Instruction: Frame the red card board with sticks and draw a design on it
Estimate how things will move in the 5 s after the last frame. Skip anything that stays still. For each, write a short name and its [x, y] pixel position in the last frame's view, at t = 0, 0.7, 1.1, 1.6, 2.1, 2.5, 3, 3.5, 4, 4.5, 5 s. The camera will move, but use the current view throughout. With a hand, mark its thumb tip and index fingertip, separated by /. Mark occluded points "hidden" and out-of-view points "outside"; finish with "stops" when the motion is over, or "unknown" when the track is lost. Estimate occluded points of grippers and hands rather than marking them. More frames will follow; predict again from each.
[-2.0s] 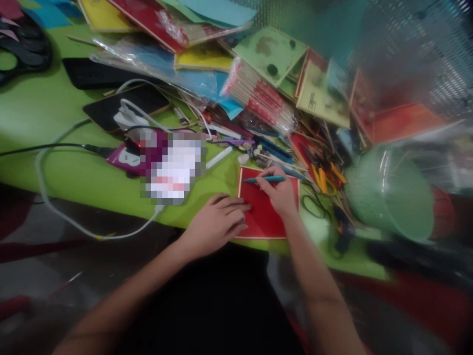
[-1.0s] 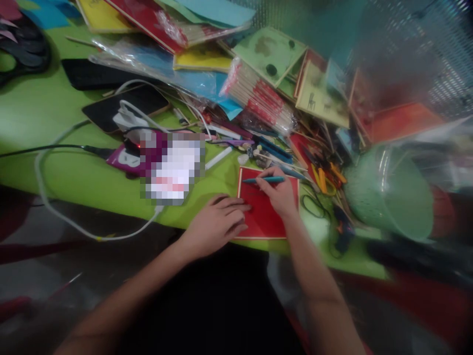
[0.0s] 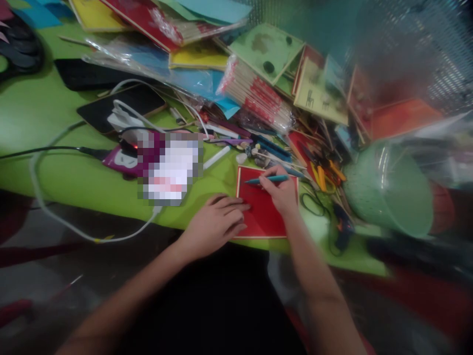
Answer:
teal pen: [267, 179] [266, 179] [265, 179] [288, 172] [291, 194] [275, 196] [273, 196] [273, 196] [272, 196] [272, 197] [277, 197]
right hand: [260, 175]/[264, 178] [257, 177]/[262, 178] [257, 177]/[263, 178] [284, 167]/[286, 170] [285, 189]/[287, 189] [266, 193]/[271, 195] [265, 193]/[269, 195] [264, 192]/[268, 195] [264, 193]/[268, 195] [264, 193]/[269, 196] [269, 193]/[273, 195]

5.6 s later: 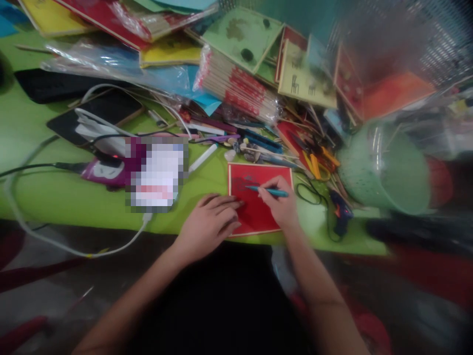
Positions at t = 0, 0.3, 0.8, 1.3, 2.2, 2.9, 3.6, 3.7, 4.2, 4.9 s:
teal pen: [268, 190] [267, 190] [268, 190] [272, 190] [272, 189] [275, 190] [275, 189] [275, 190] [275, 190] [303, 182]
right hand: [259, 188]/[263, 190] [260, 188]/[264, 191] [260, 187]/[264, 190] [264, 186]/[269, 190] [265, 186]/[270, 188] [267, 186]/[272, 189] [267, 186]/[272, 189] [267, 186]/[272, 189] [267, 185]/[272, 188] [302, 176]/[302, 181]

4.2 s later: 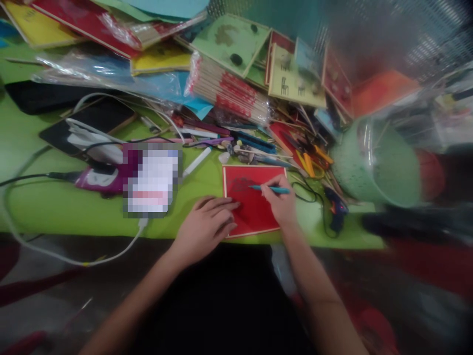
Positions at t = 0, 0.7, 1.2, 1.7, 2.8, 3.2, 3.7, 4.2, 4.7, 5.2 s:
teal pen: [270, 189] [296, 180] [300, 179] [303, 179] [309, 177] [305, 181] [294, 186] stops
left hand: [235, 223]/[231, 225] [232, 221]/[229, 226] [219, 204]/[221, 202] [211, 163]/[217, 157] [219, 168]/[219, 167] [222, 171]/[220, 168] [223, 171]/[223, 167] stops
right hand: [262, 185]/[267, 188] [295, 175]/[296, 180] [308, 180]/[306, 181] [316, 180]/[308, 182] [320, 179]/[315, 178] [311, 181]/[308, 178] [287, 184]/[290, 184] [285, 182]/[288, 185] stops

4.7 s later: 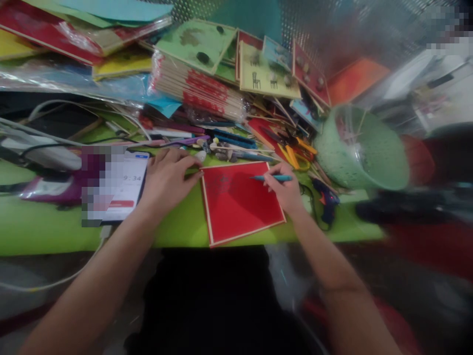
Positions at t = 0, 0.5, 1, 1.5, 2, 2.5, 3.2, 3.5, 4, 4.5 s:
right hand: [264, 174]/[268, 178] [263, 175]/[267, 179] [262, 175]/[266, 179] [260, 176]/[265, 180] [262, 177]/[266, 180] [272, 173]/[276, 178] stops

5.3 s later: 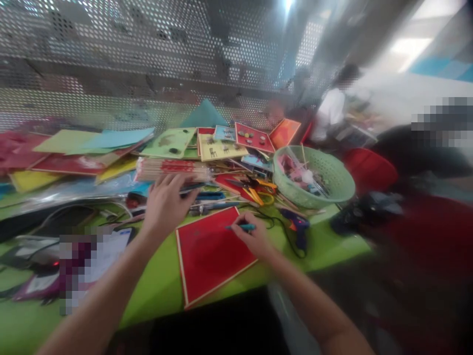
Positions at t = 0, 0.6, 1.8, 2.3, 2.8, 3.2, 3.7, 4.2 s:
light green card with dark decorations: [169, 143] [169, 143] [175, 135] [156, 113] [152, 144] [150, 121] [162, 141] [143, 134]
yellow card with chair drawings: [220, 148] [220, 148] [220, 148] [220, 148] [220, 148] [213, 137] [213, 144] [205, 136]
green stick-framed card: [191, 151] [191, 151] [191, 151] [191, 151] [183, 134] [186, 142] stops
left hand: [196, 186]/[195, 177] [207, 147]/[210, 146] [181, 150]/[174, 130] [157, 130]/[159, 115] [182, 141]/[187, 142] [174, 119]/[177, 122] [190, 159]/[191, 159] [186, 140]/[184, 143]
right hand: [233, 226]/[236, 229] [237, 226]/[238, 231] [239, 223]/[239, 228] [237, 223]/[240, 229] [238, 223]/[240, 229] stops

